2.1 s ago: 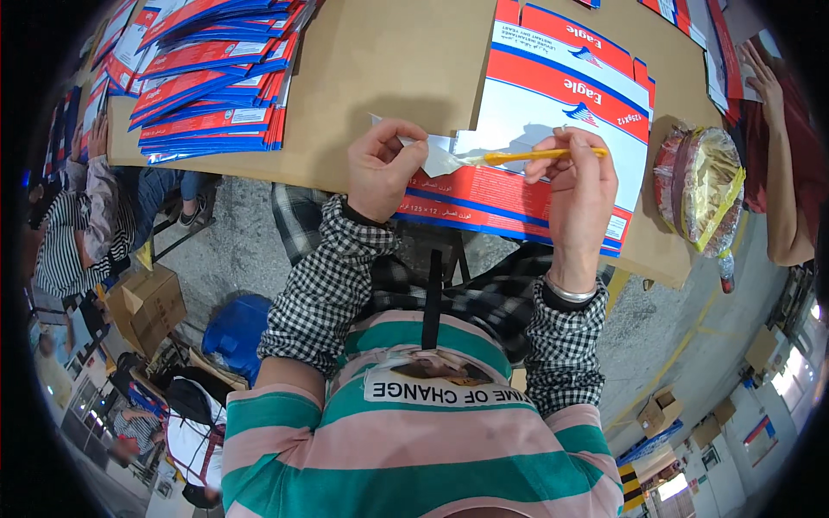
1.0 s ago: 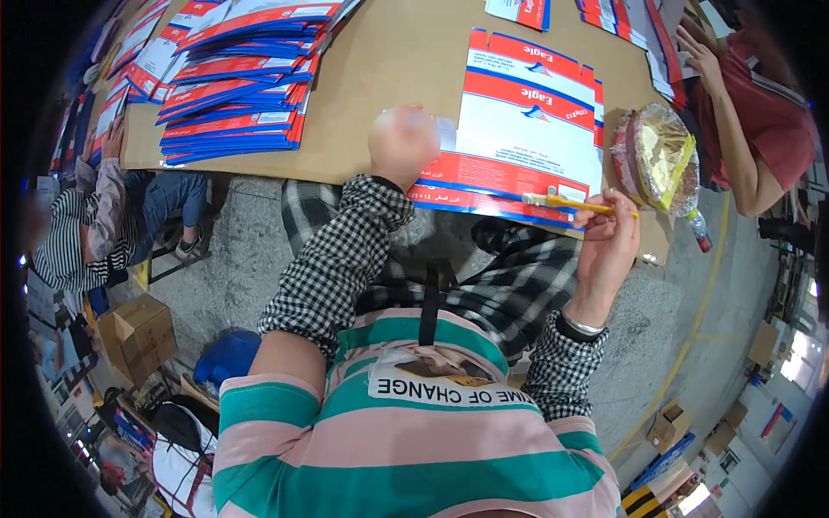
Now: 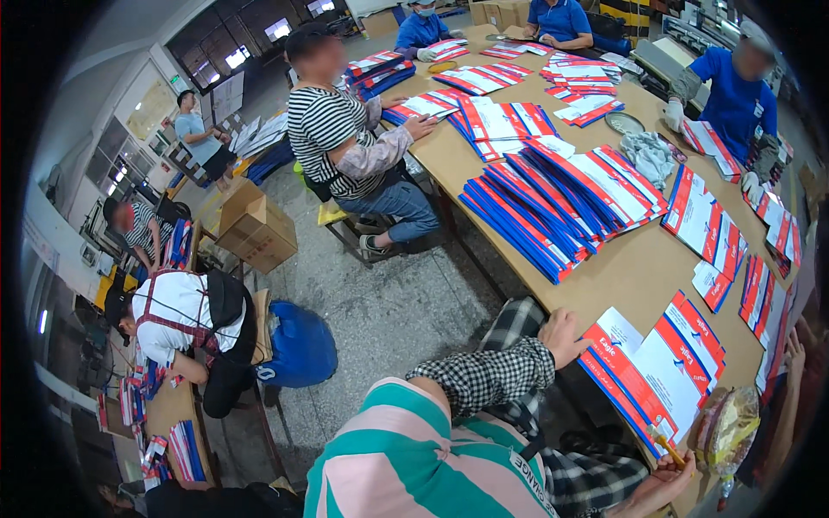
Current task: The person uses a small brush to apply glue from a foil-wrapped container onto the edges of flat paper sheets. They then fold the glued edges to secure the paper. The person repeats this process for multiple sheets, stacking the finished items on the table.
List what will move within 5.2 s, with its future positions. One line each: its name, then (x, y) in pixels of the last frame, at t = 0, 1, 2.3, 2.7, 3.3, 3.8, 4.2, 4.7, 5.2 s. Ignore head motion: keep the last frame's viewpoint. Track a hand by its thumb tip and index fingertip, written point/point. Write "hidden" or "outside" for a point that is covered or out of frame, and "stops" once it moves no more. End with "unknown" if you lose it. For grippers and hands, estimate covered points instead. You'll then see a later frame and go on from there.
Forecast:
small yellow glue brush: (670, 449) (673, 466) (692, 472) (693, 451) (694, 458) (679, 489) (678, 489) (677, 493) (677, 486)
red, white and blue Eagle carton sheet: (666, 369) (648, 362) (623, 136) (618, 189) (606, 183) stops
left hand: (589, 339)/(575, 318) (600, 365)/(580, 392) (587, 160)/(587, 170) (584, 176)/(582, 181) (603, 244)/(594, 248) (612, 399)/(630, 385) outside (597, 383)/(621, 348) (598, 376)/(628, 336)
right hand: (695, 462)/(689, 450) (697, 479)/(694, 466) (719, 492)/(721, 473) (722, 469)/(723, 452) (715, 476)/(716, 460) (702, 511)/(707, 492) (701, 510)/(706, 490) (698, 514)/(703, 497) (699, 509)/(704, 490)

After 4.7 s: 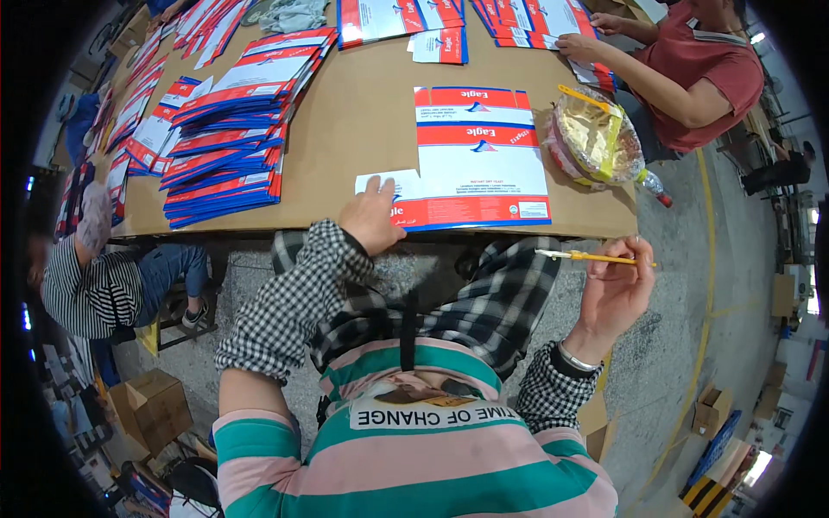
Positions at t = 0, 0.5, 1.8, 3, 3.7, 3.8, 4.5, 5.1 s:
small yellow glue brush: (596, 258) (587, 250) (506, 192) (596, 119) (618, 131) (611, 133) (514, 142) (480, 156)
red, white and blue Eagle carton sheet: (477, 166) (478, 163) (483, 168) (482, 156) (482, 156) (483, 154) (492, 135) (493, 136)
left hand: (401, 234)/(389, 184) (398, 225)/(386, 168) (397, 193)/(395, 185) (381, 189)/(380, 184) (383, 188)/(382, 181) (385, 187)/(384, 180) (411, 169)/(410, 163) (411, 175)/(414, 168)
right hand: (651, 257)/(635, 238) (645, 250)/(627, 230) (549, 183)/(534, 179) (606, 105)/(601, 113) (634, 121)/(626, 123) (633, 122)/(624, 124) (553, 128)/(539, 131) (506, 141)/(496, 145)

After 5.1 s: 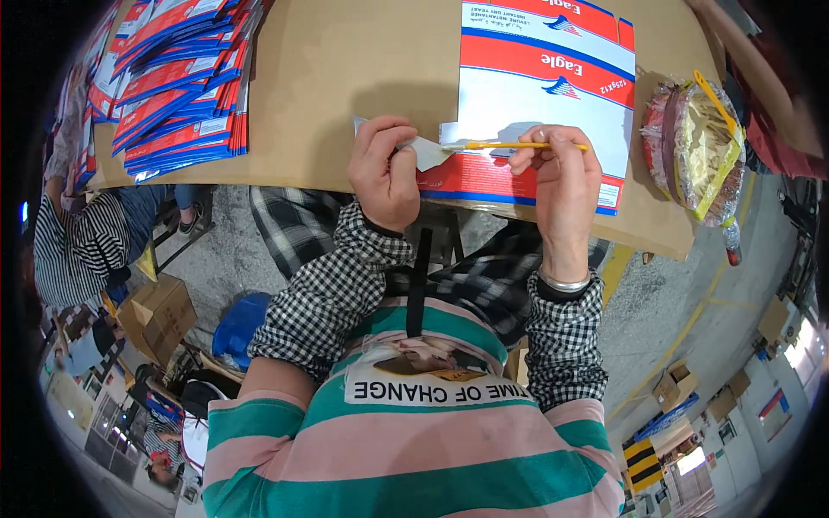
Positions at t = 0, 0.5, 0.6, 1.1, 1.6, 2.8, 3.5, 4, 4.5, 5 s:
small yellow glue brush: (513, 145) (514, 140) (511, 146) (508, 148) (508, 157) (504, 165) (504, 164) (507, 149) (503, 158) (511, 135)
right hand: (560, 133)/(543, 134) (560, 128)/(541, 131) (560, 127)/(540, 130) (556, 131)/(538, 135) (544, 150)/(531, 150) (536, 164)/(528, 162) (537, 170)/(529, 164) (541, 137)/(528, 140) (533, 150)/(520, 153) (551, 116)/(532, 121)

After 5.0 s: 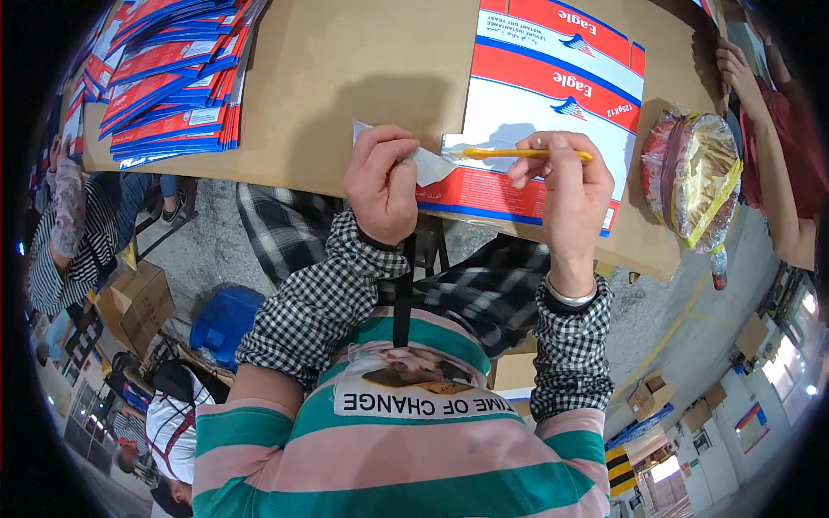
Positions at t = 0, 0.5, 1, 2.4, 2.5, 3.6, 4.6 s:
small yellow glue brush: (518, 153) (515, 144) (604, 195) (628, 371) (626, 370) (667, 394) (677, 347)
red, white and blue Eagle carton sheet: (547, 127) (552, 126) (548, 131) (535, 116) (533, 115) hidden outside
left hand: (402, 159)/(410, 147) (406, 157)/(415, 143) (422, 145)/(422, 127) (478, 183)/(461, 212) (478, 181)/(461, 211) (125, 76)/(148, 80) outside
right hand: (560, 138)/(541, 140) (558, 129)/(537, 130) (664, 219)/(646, 211) (655, 388)/(649, 384) (655, 388)/(649, 384) (703, 429)/(688, 420) (717, 390)/(708, 376)

